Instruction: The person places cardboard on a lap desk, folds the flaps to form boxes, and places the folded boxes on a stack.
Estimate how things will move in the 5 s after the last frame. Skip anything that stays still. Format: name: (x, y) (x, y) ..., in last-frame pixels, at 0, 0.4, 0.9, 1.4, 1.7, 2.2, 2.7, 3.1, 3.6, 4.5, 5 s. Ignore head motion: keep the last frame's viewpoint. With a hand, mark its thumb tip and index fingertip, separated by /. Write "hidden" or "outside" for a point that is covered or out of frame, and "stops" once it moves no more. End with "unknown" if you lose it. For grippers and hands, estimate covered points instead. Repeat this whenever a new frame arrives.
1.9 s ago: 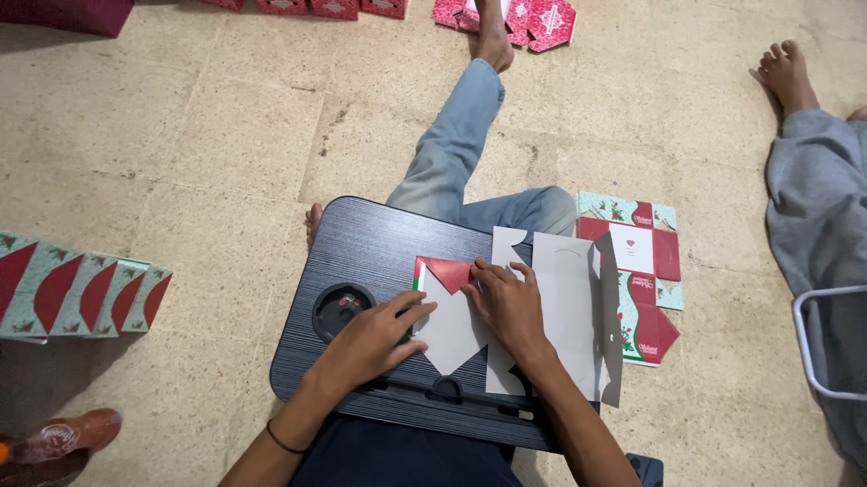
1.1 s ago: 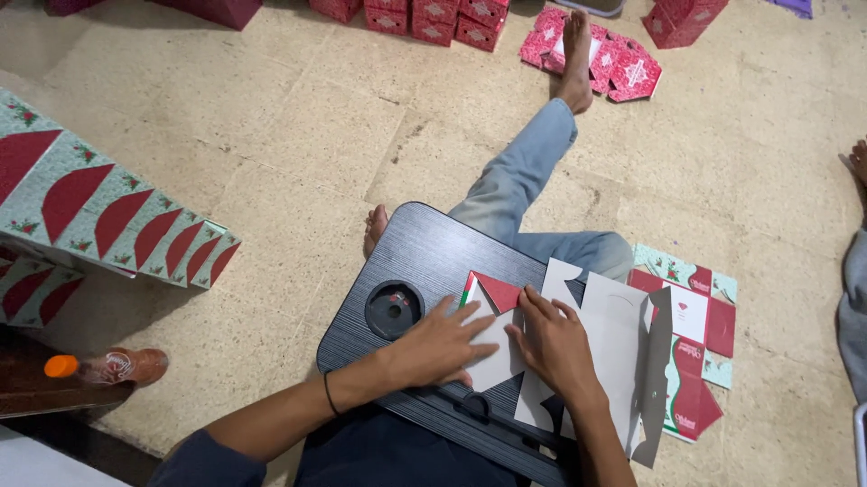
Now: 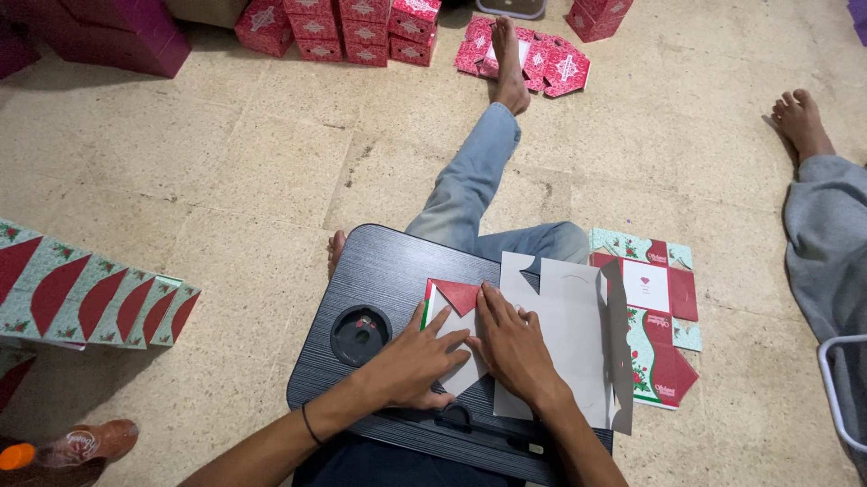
red and mint floral cardboard box: (542, 335) (541, 334) (539, 331) (537, 332) (530, 327) (532, 330) (536, 330) (538, 329) (534, 328) (486, 306) (387, 276)
left hand: (453, 402)/(461, 355) (451, 405)/(472, 347) (455, 392)/(468, 351) (457, 349)/(456, 341) (448, 355)/(447, 334) (433, 353)/(433, 336) (434, 345)/(415, 303) (440, 348)/(435, 320) (439, 348)/(398, 287) (387, 312)/(388, 304) (270, 268)/(268, 285)
right hand: (467, 336)/(477, 293) (475, 337)/(476, 290) (468, 340)/(474, 292) (469, 355)/(453, 327) (468, 366)/(476, 360) (475, 362)/(476, 361) (472, 361)/(489, 346) (485, 363)/(493, 348) (481, 361)/(490, 345) (462, 357)/(464, 330) (524, 327)/(480, 315)

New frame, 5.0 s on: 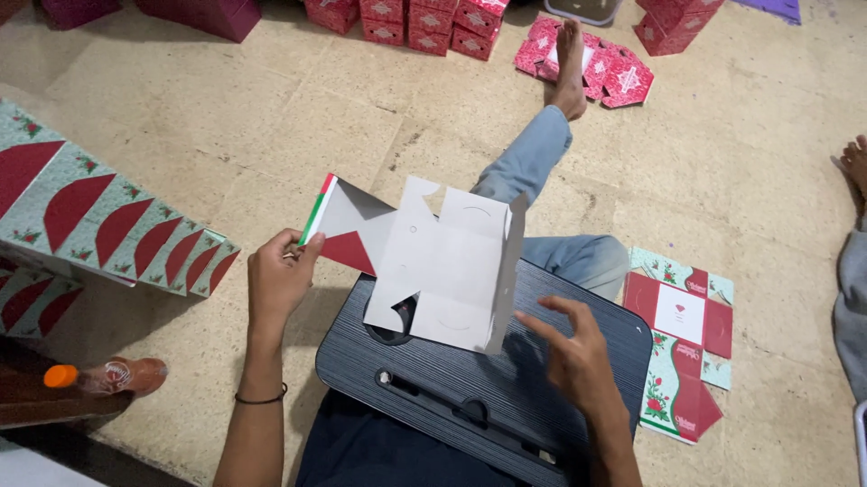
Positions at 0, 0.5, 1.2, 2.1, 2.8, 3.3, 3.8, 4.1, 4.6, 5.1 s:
red and mint floral cardboard box: (431, 264) (427, 262) (427, 263) (422, 268) (438, 278) (416, 308) (421, 303) (425, 300) (425, 299) (447, 289)
left hand: (322, 238)/(317, 254) (294, 235)/(291, 239) (472, 328)/(473, 322) (474, 323)/(476, 310) (520, 420)/(530, 391) (491, 339)/(478, 377) (491, 338)/(487, 370) (489, 336)/(487, 370) (489, 337)/(488, 371) (507, 391)/(485, 372)
right hand: (562, 336)/(520, 317) (512, 347)/(503, 332) (499, 325)/(501, 334) (489, 325)/(495, 344) (523, 319)/(520, 339) (497, 341)/(493, 359) (496, 338)/(495, 366) (498, 339)/(497, 369) (497, 339)/(499, 372) (535, 317)/(542, 349)

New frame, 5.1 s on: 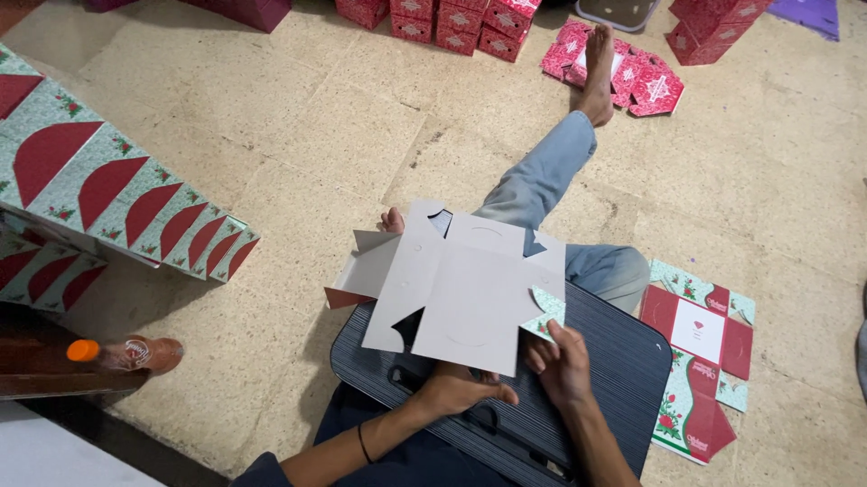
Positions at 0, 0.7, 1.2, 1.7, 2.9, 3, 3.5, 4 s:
red and mint floral cardboard box: (461, 291) (457, 295) (470, 295) (479, 297) (496, 300) (496, 300) (493, 301) (508, 295)
left hand: (517, 399)/(495, 377) (492, 392)/(493, 352) (492, 340)/(497, 340) (495, 336)/(484, 377) (492, 339)/(482, 377) (492, 338)/(483, 376) (486, 334)/(490, 374) (513, 401)/(496, 352)
right hand: (549, 326)/(555, 358) (542, 339)/(550, 367) (553, 352)/(552, 368) (503, 358)/(507, 365) (521, 345)/(511, 384) (519, 341)/(510, 384) (515, 347)/(510, 382) (550, 329)/(544, 368)

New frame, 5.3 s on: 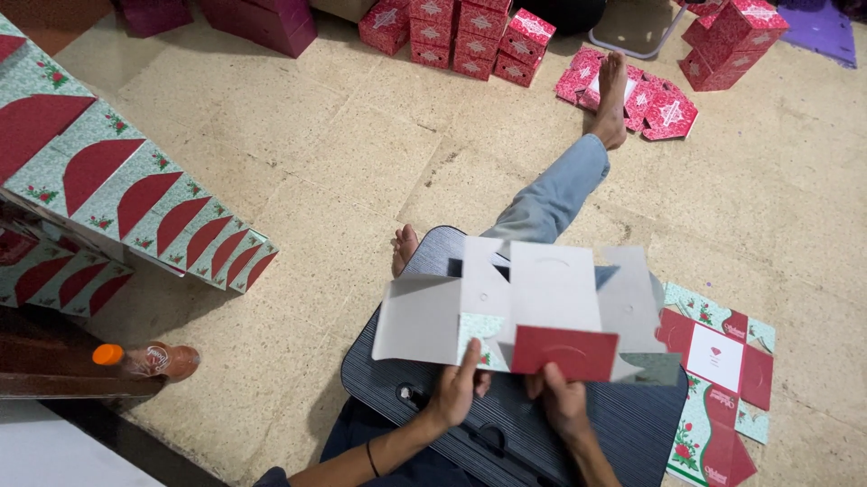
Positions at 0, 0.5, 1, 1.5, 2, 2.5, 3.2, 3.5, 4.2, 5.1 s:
red and mint floral cardboard box: (531, 314) (564, 327) (581, 333) (576, 333) (589, 352) (600, 361) (614, 368) (638, 385) (605, 372) (631, 377)
left hand: (475, 348)/(495, 374) (491, 358)/(498, 380) (518, 393)/(508, 368) (480, 350)/(487, 371) (483, 361)/(497, 390) (494, 360)/(494, 383) (501, 357)/(497, 377) (510, 364)/(511, 374) (483, 343)/(488, 361) (520, 373)/(506, 380)
right hand: (545, 365)/(537, 394) (521, 373)/(523, 403) (531, 367)/(530, 401) (535, 374)/(531, 403) (519, 375)/(524, 402) (514, 374)/(514, 405) (511, 392)/(519, 366) (538, 366)/(506, 357) (517, 409)/(486, 409) (517, 377)/(513, 384)

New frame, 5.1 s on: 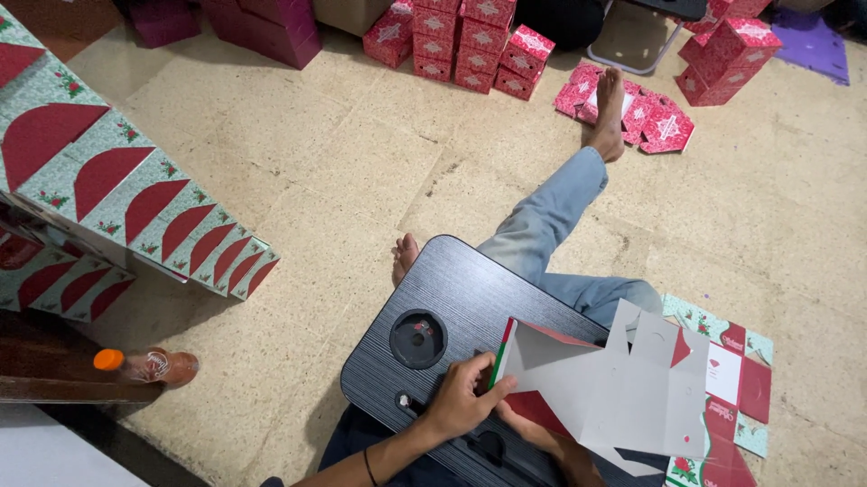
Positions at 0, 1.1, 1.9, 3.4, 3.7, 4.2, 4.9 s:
red and mint floral cardboard box: (626, 386) (486, 301) (480, 299) (480, 309) (480, 307) (490, 320) (501, 324)
left hand: (515, 380)/(502, 386) (346, 275)/(339, 265) (465, 332)/(444, 300) (497, 359)/(492, 355) (503, 367)/(500, 361) (490, 428)/(502, 352) (480, 368)/(492, 355)
right hand: (513, 385)/(509, 393) (558, 405)/(567, 409) (555, 400)/(550, 386) (549, 378)/(555, 373) (539, 381)/(538, 374) (554, 377)/(553, 372) (556, 383)/(557, 379)

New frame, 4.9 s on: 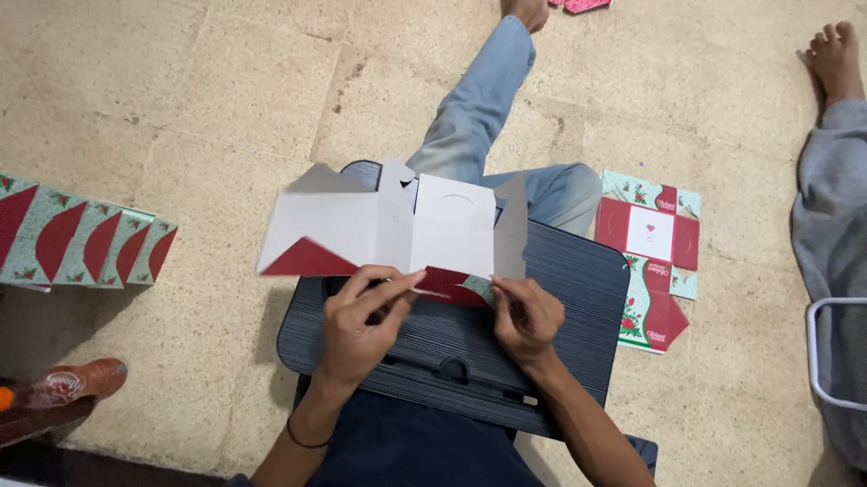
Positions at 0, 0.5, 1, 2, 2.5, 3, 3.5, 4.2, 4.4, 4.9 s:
red and mint floral cardboard box: (427, 237) (429, 235) (444, 231) (428, 254) (398, 270) (441, 306) (466, 272) (465, 286) (468, 283) (458, 281)
left hand: (409, 290)/(417, 276) (432, 287)/(431, 285) (450, 302)/(462, 295) (316, 311)/(350, 295) (275, 278)/(327, 293) (351, 284)/(359, 294) (362, 269)/(384, 223) (428, 355)/(435, 315) (412, 353)/(420, 336) (414, 363)/(430, 353)
right hand: (493, 283)/(493, 279) (479, 293)/(475, 287) (472, 307)/(471, 303) (563, 260)/(572, 248) (531, 275)/(551, 250) (525, 326)/(545, 255) (487, 337)/(524, 278) (480, 360)/(502, 304) (486, 370)/(513, 311) (482, 358)/(491, 328)

